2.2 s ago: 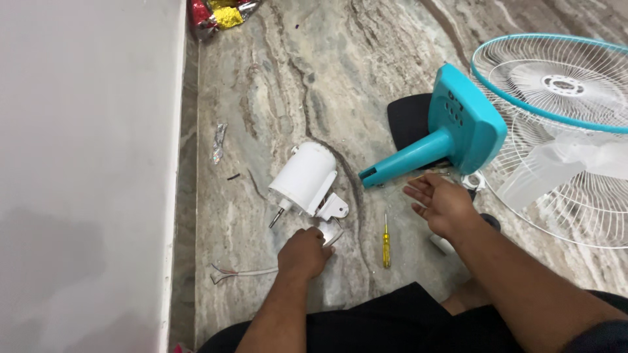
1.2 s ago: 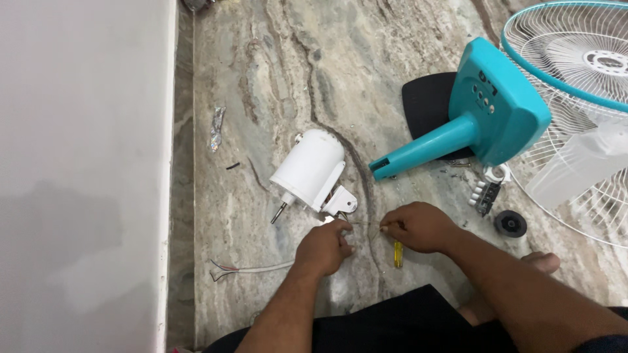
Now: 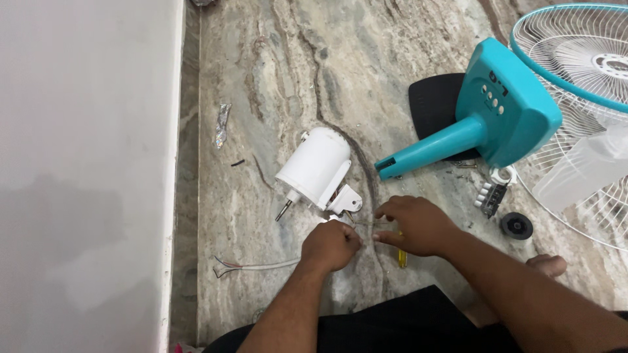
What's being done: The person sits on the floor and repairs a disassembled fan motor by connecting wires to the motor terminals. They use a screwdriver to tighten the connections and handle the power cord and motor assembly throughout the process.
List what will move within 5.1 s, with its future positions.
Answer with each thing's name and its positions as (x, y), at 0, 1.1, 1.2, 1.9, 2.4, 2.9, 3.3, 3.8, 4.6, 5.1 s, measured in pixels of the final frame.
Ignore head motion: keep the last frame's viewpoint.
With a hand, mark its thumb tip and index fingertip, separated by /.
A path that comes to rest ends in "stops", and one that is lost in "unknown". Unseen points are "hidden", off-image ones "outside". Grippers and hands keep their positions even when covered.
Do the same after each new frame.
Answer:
white power cord: (289, 263) (288, 265) (288, 274) (286, 242) stops
thin copper wire: (369, 226) (374, 219) (376, 216) (362, 228) (358, 226) (358, 229) (357, 227) (358, 227) (363, 235) (362, 239)
left hand: (360, 245)/(358, 247) (340, 243)/(341, 229) (348, 244)/(348, 225) (338, 236)/(342, 232) (338, 235)/(342, 233) (340, 234)/(344, 230) (338, 234)/(342, 230) (341, 237)/(341, 230) (352, 236)/(350, 239) (351, 245)/(351, 243)
right hand: (377, 239)/(376, 217) (391, 229)/(389, 224) (394, 224)/(391, 219) (368, 237)/(367, 232) (367, 232)/(364, 229) (367, 232)/(364, 230) (362, 230)/(361, 228) (364, 231)/(362, 228) (367, 240)/(369, 236) (368, 242)/(370, 239)

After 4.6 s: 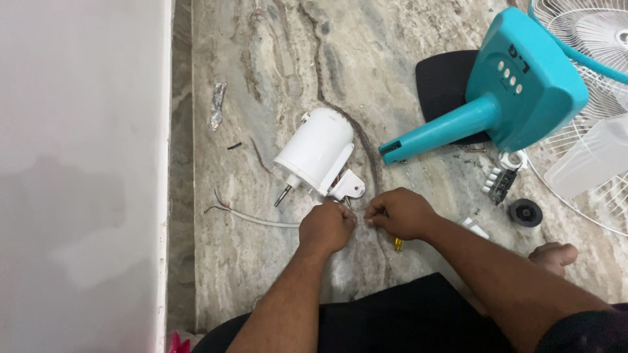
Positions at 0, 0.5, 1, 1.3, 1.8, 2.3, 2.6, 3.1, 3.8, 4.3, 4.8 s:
left hand: (354, 220)/(352, 223) (353, 229)/(353, 227) (353, 231)/(353, 230) (354, 230)/(353, 229) (356, 228)/(356, 227) (359, 227)/(351, 236) (359, 229)/(357, 231) (348, 229)/(340, 214) (339, 219)/(343, 218) (338, 220)/(347, 220) (340, 222)/(349, 221)
right hand: (369, 224)/(371, 220) (371, 225)/(373, 223) (370, 231)/(371, 224) (370, 230)/(373, 225) (370, 226)/(371, 224) (372, 227)/(374, 227) (370, 228)/(374, 236) (374, 221)/(378, 219) (367, 214)/(370, 211) stops

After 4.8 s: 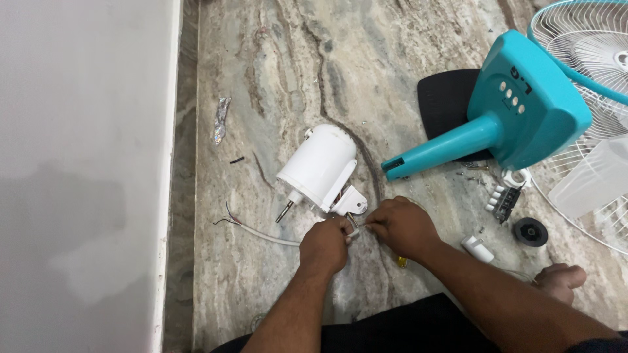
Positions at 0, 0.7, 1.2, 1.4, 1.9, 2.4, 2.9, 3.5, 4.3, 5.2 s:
left hand: (342, 239)/(351, 238) (343, 240)/(350, 238) (350, 238)/(352, 234) (350, 238)/(353, 234) (351, 236)/(354, 230) (352, 238)/(355, 233) (350, 237)/(354, 230) (351, 237)/(356, 231) (351, 239)/(355, 232) (355, 235)/(354, 231)

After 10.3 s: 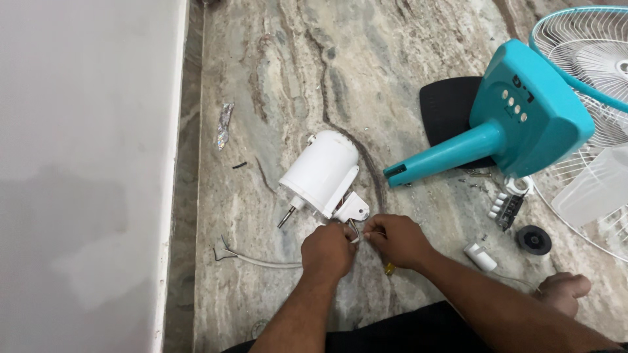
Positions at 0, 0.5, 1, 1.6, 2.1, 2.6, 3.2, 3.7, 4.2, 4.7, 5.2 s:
white power cord: (293, 266) (292, 263) (291, 265) (295, 268) (295, 271) (294, 274) (292, 240) (299, 240) (297, 247) stops
yellow screwdriver: (389, 269) (389, 269) (389, 269) (389, 269) (389, 269) (389, 269) (389, 269) (389, 269) (405, 247) (438, 217) (420, 224)
thin copper wire: (368, 233) (363, 234) (364, 237) (364, 235) (364, 237) (364, 238) (383, 226) (385, 224) (386, 237) stops
left hand: (354, 245)/(354, 240) (354, 245)/(354, 238) (355, 249)/(350, 243) (359, 244)/(357, 241) (358, 245)/(356, 242) (358, 248)/(357, 244) (333, 236)/(333, 240) (349, 246)/(352, 232) (353, 242)/(351, 238) (351, 244)/(351, 237) (348, 246)/(350, 239)
right hand: (367, 237)/(370, 235) (363, 236)/(363, 235) (366, 241)/(367, 238) (365, 236)/(367, 235) (363, 237)/(364, 233) (365, 238)/(365, 235) (405, 224)/(401, 221) (404, 227)/(415, 208) (405, 253)/(423, 205) (451, 219)/(455, 201) (402, 223)/(409, 212)

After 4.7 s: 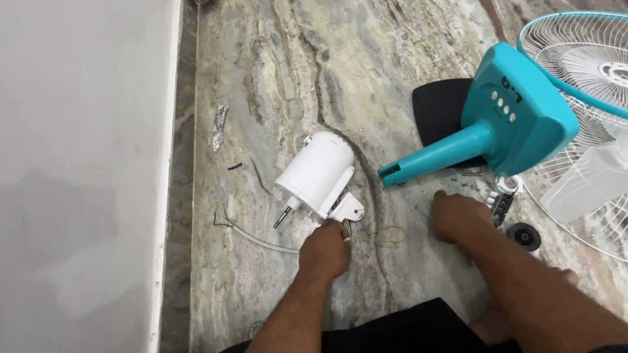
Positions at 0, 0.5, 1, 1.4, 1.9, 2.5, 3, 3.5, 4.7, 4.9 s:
yellow screwdriver: (430, 216) (414, 223) (398, 229) (425, 208) (433, 211) stops
thin copper wire: (383, 235) (383, 235) (383, 235) (383, 235) (367, 238) (365, 239) (358, 237) stops
right hand: (442, 219)/(445, 201) (395, 223)/(402, 213) (417, 231)/(405, 218) (440, 209)/(437, 205) (367, 252)/(372, 243) (370, 241)/(369, 240) (363, 244)/(365, 242) (363, 241)/(364, 240) (360, 237)/(360, 234) (360, 237)/(360, 234)

